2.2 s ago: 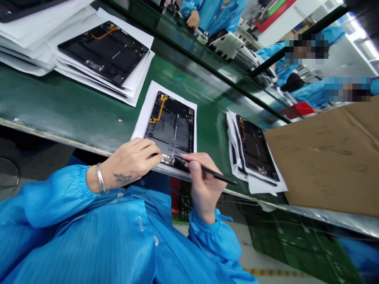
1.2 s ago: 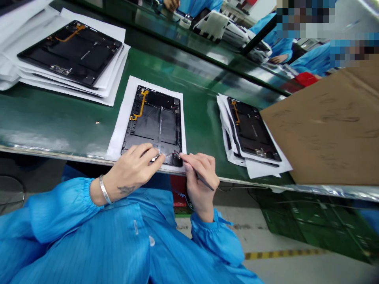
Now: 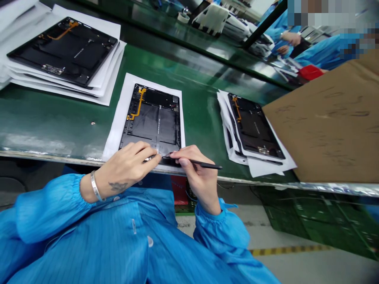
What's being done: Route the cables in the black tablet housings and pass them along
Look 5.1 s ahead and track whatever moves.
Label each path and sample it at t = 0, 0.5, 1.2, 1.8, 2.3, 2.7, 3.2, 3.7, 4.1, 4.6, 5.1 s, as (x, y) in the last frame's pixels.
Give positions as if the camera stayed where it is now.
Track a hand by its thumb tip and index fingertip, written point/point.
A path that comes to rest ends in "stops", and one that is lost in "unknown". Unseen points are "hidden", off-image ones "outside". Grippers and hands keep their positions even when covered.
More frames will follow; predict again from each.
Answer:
black tablet housing on white sheet: (152, 124) (152, 124) (152, 124) (152, 124) (152, 124) (152, 124) (152, 124) (152, 124) (152, 124) (152, 120) (82, 10)
black tweezers: (193, 163) (193, 156) (209, 155) (213, 159) (193, 161) (221, 149) (206, 152) (209, 152) (200, 148) (198, 147) (203, 150)
left hand: (150, 161)/(160, 156) (153, 162)/(160, 158) (148, 159)/(160, 157) (142, 157)/(161, 158) (148, 156)/(161, 158) (130, 147)/(146, 147) (114, 152)/(125, 152) (123, 144)/(129, 138) (119, 132)/(123, 116) (140, 109)/(129, 111) outside
right hand: (179, 156)/(170, 158) (175, 157)/(167, 159) (194, 152)/(185, 152) (194, 153)/(182, 154) (177, 158)/(169, 160) (209, 140)/(195, 141) (196, 145)/(183, 152) (194, 145)/(182, 145) (189, 142)/(176, 143) (190, 143)/(175, 143) (192, 145)/(179, 145)

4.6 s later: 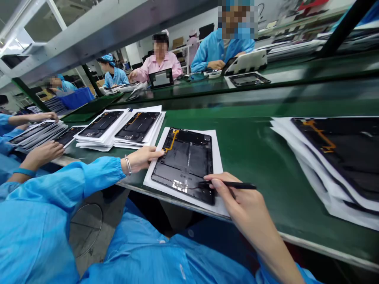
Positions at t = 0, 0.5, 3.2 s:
black tablet housing on white sheet: (186, 161) (144, 112) (156, 122)
left hand: (170, 153)/(166, 155) (134, 108)/(133, 110) (171, 185)/(176, 168)
right hand: (215, 179)/(205, 180) (218, 181)/(208, 182) outside

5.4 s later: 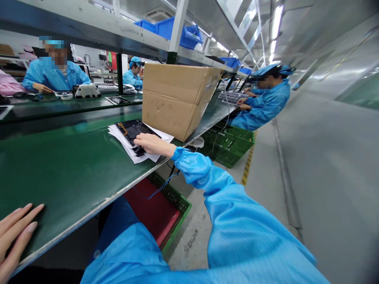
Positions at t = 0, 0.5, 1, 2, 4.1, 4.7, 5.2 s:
black tablet housing on white sheet: (136, 133) (89, 123) (48, 195) (39, 197) stops
black tweezers: hidden (103, 145) outside (87, 224) (51, 177) (61, 163) (68, 153)
right hand: (143, 144)/(138, 147) (101, 137)/(89, 135) (22, 262)/(26, 260) (84, 207)/(64, 228) (41, 186)/(44, 183) unknown

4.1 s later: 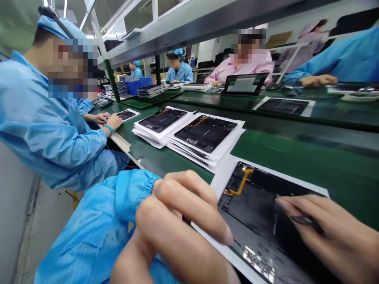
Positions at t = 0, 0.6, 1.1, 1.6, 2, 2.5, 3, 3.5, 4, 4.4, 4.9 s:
black tweezers: (299, 219) (338, 221) (378, 224) outside outside outside outside (223, 270) outside outside (226, 268)

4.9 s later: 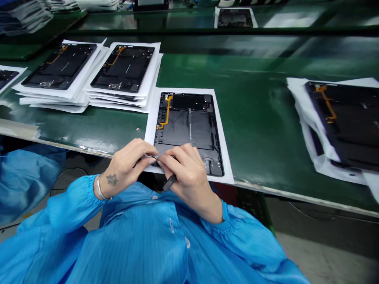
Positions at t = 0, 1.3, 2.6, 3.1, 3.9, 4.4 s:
black tweezers: (171, 180) (173, 177) (190, 166) hidden hidden hidden
left hand: (153, 157)/(156, 158) (156, 154)/(157, 158) (145, 166)/(156, 160) (158, 168)/(164, 143) stops
right hand: (166, 161)/(160, 165) (166, 158)/(161, 164) (167, 181)/(168, 146) (171, 165)/(158, 154) (168, 162)/(156, 159) (162, 162)/(158, 165)

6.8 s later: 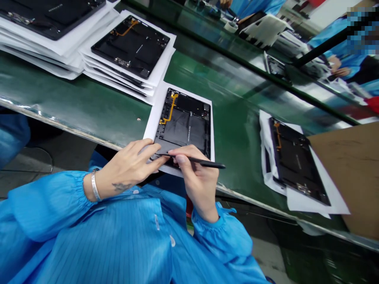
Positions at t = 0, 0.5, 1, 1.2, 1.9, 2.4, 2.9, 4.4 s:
black tweezers: (191, 159) (186, 160) (207, 169) (207, 174) (211, 181) (254, 194) (217, 206) (203, 195)
left hand: (157, 165)/(168, 154) (155, 164)/(164, 155) (157, 161)/(160, 158) (165, 164)/(169, 160) (160, 165)/(167, 162) (146, 161)/(164, 161) (155, 168)/(168, 165) (167, 164)/(179, 162)
right hand: (179, 154)/(170, 154) (170, 153)/(162, 157) (190, 162)/(183, 165) (188, 164)/(181, 165) (188, 171)/(180, 169) (239, 179)/(225, 166) (203, 187)/(196, 175) (195, 174)/(195, 166)

